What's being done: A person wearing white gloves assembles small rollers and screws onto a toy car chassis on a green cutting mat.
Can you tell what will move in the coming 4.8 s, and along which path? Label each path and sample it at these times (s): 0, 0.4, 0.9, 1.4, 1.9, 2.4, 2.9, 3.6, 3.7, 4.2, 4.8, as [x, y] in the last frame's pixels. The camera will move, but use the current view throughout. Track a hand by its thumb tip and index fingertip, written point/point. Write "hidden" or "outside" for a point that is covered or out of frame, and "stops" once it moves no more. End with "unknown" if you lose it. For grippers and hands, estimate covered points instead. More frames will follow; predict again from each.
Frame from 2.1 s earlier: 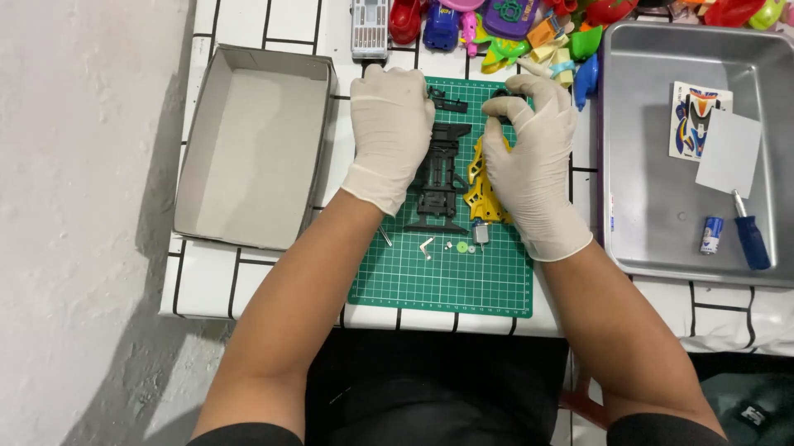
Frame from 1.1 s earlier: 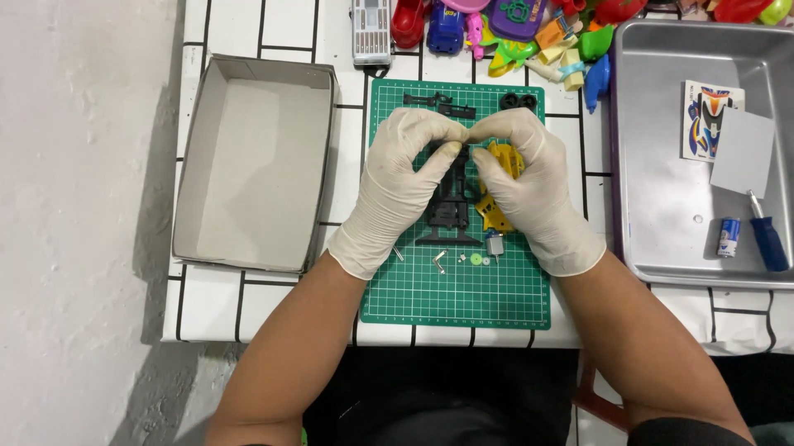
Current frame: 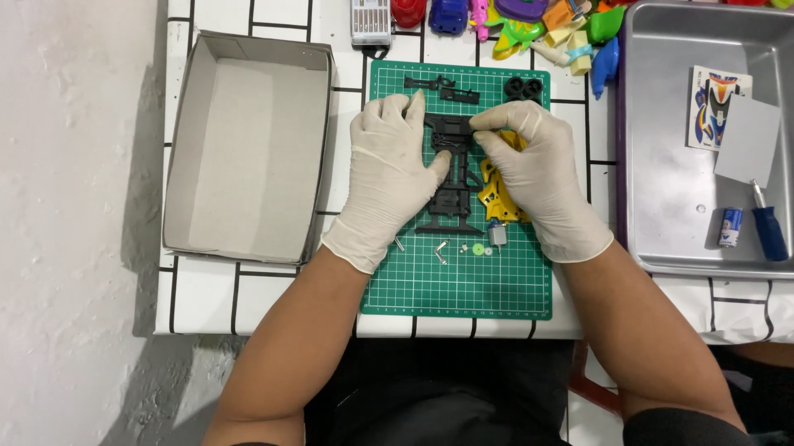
black toy car chassis: [450, 173] [453, 169] [457, 162] [459, 164] [461, 163] [464, 163] [465, 165] [463, 162] [463, 162] [445, 173] [446, 181]
left hand: [446, 157]/[417, 98] [445, 152]/[430, 93] [451, 140]/[438, 79] [451, 138]/[446, 81] [453, 139]/[450, 82] [453, 137]/[452, 84] [456, 138]/[452, 83] [452, 134]/[447, 80] [453, 136]/[447, 80] [421, 129]/[414, 84] [437, 143]/[429, 116]
right hand: [477, 135]/[472, 121] [479, 133]/[478, 124] [480, 135]/[480, 129] [478, 134]/[479, 130] [481, 132]/[483, 128] [482, 126]/[485, 127] [483, 127]/[487, 131] [476, 133]/[484, 125] [479, 133]/[484, 125] [462, 144]/[461, 132] [457, 150]/[451, 137]

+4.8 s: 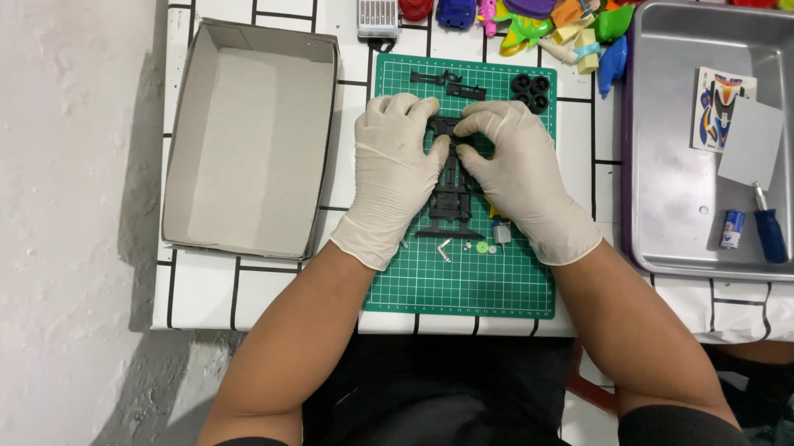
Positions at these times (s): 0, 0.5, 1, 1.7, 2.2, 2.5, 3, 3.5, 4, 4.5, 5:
small black plastic cover piece: [466, 92] [466, 92] [466, 92] [471, 97] [475, 99] [488, 89] [489, 106] [480, 124] [473, 122] [466, 130] [461, 138]
left hand: [443, 139]/[436, 112] [445, 140]/[436, 111] [430, 121]/[430, 96] [430, 119]/[436, 100] [425, 124]/[445, 120] [425, 125]/[443, 117] [435, 111]/[437, 59] [463, 116]/[480, 98] [460, 114]/[464, 93] [452, 128]/[472, 112] [445, 138]/[452, 128]
right hand: [463, 146]/[458, 133] [467, 147]/[458, 130] [507, 114]/[488, 96] [487, 108]/[479, 99] [493, 105]/[488, 106] [507, 97]/[501, 99] [509, 116]/[508, 102] [508, 122]/[491, 104] [489, 128]/[482, 109] [491, 134]/[485, 122] [483, 146]/[476, 139]

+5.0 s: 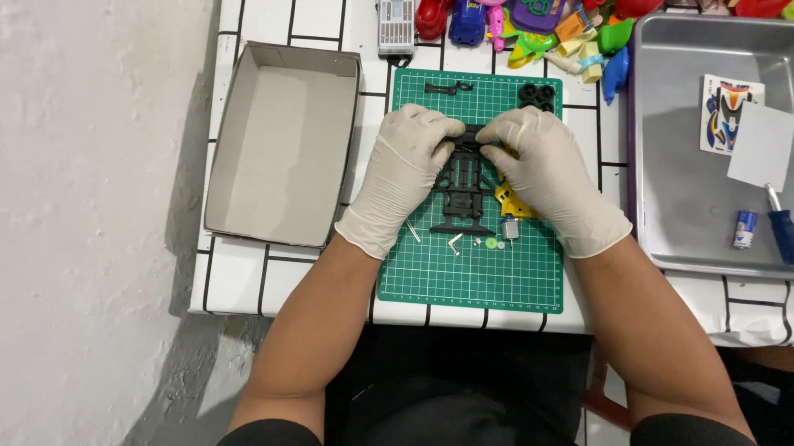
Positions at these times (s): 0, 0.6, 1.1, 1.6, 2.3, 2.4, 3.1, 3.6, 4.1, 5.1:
black toy car chassis: [464, 178] [465, 179] [470, 180] [468, 179] [466, 179] [464, 177] [466, 155] [470, 145] [470, 147] [484, 140]
left hand: [453, 141]/[460, 132] [454, 144]/[460, 138] [456, 149]/[460, 143] [451, 148]/[457, 140] [456, 141]/[444, 144] [455, 141]/[444, 143] [457, 113]/[448, 108] [464, 112]/[451, 104] [468, 114]/[453, 106] [484, 128]/[481, 96]
right hand: [489, 148]/[482, 142] [487, 150]/[479, 144] [485, 149]/[477, 145] [482, 148]/[474, 145] [480, 151]/[478, 146] [481, 150]/[478, 145] [489, 129]/[487, 120] [490, 127]/[497, 110] [488, 128]/[489, 120] [505, 134]/[512, 118]

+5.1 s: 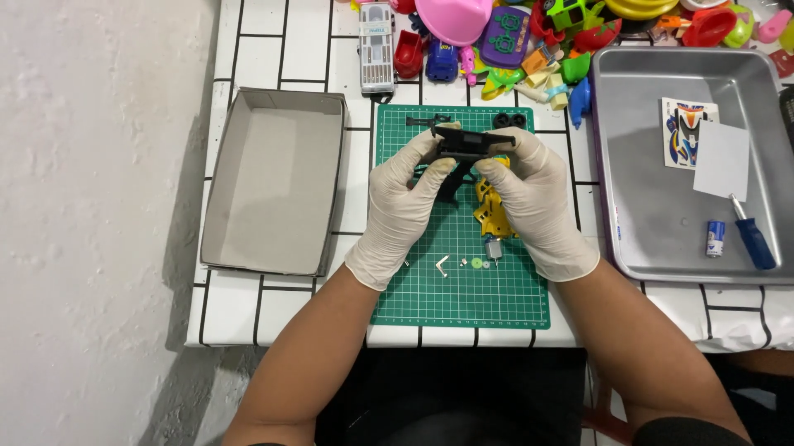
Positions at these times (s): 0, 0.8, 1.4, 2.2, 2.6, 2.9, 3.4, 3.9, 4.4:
black toy car chassis: [458, 167] [460, 169] [458, 178] [458, 177] [467, 180] [463, 182] [461, 186] [449, 195] [451, 196]
left hand: [458, 156]/[453, 128] [447, 149]/[446, 132] [455, 156]/[449, 154] [455, 159]/[449, 150] [471, 168]/[467, 148] [457, 164]/[457, 150] [451, 154]/[451, 145] [447, 157]/[445, 154] [453, 159]/[451, 153]
right hand: [480, 160]/[485, 146] [477, 157]/[481, 150] [468, 166]/[475, 161] [469, 169]/[471, 157] [473, 177]/[480, 159] [472, 171]/[479, 159] [478, 157]/[480, 154] [455, 181]/[455, 137] [459, 179]/[455, 140]

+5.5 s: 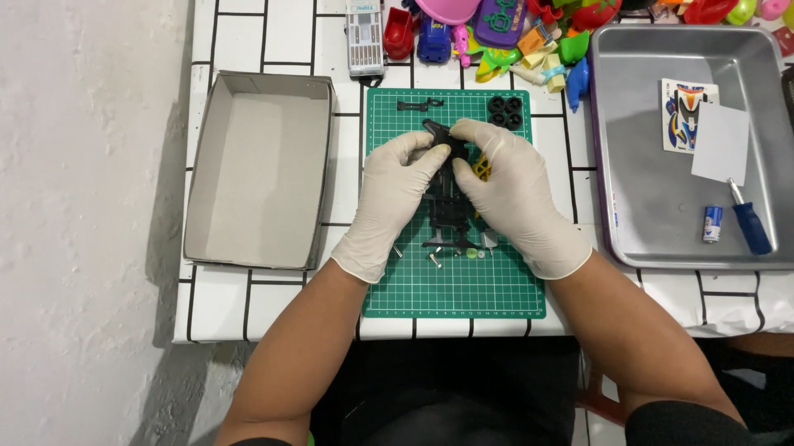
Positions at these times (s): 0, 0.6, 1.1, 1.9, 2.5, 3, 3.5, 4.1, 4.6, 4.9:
left hand: [448, 147]/[441, 142] [370, 116]/[349, 80] [376, 114]/[370, 87] [430, 134]/[434, 119] [439, 172]/[445, 139] [401, 134]/[410, 109] [403, 135]/[411, 109] [399, 131]/[410, 109] [402, 126]/[413, 107] [406, 121]/[417, 104]
right hand: [460, 162]/[453, 129] [455, 153]/[448, 133] [450, 158]/[446, 139] [501, 131]/[475, 125] [509, 112]/[529, 151] [522, 111]/[526, 140] [517, 115]/[518, 137] [519, 114]/[512, 131] [518, 114]/[509, 128] [516, 112]/[501, 120]

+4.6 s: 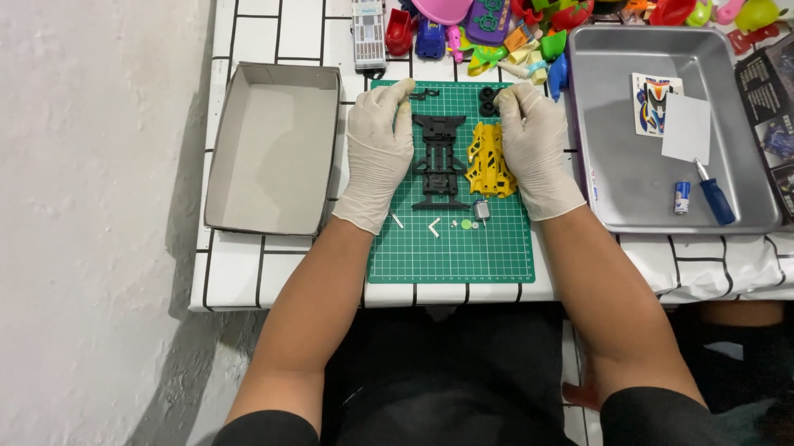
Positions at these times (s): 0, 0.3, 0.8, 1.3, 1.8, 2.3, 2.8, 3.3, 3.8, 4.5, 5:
left hand: [404, 103]/[413, 86] [408, 100]/[417, 84] [434, 84]/[442, 71] [434, 79]/[442, 66] [431, 81]/[439, 69] [427, 80]/[434, 67] [427, 82]/[434, 67] [434, 95]/[441, 81] [425, 93]/[434, 79] [409, 93]/[418, 74] [415, 102]/[412, 73]
right hand: [506, 93]/[498, 107] [503, 93]/[491, 100] [494, 86]/[483, 92] [483, 86]/[473, 91] [486, 89]/[475, 94] [494, 95]/[483, 100] [501, 93]/[488, 101] [497, 97]/[480, 107] [493, 99]/[477, 105] [559, 76]/[528, 72] [550, 82]/[543, 63]

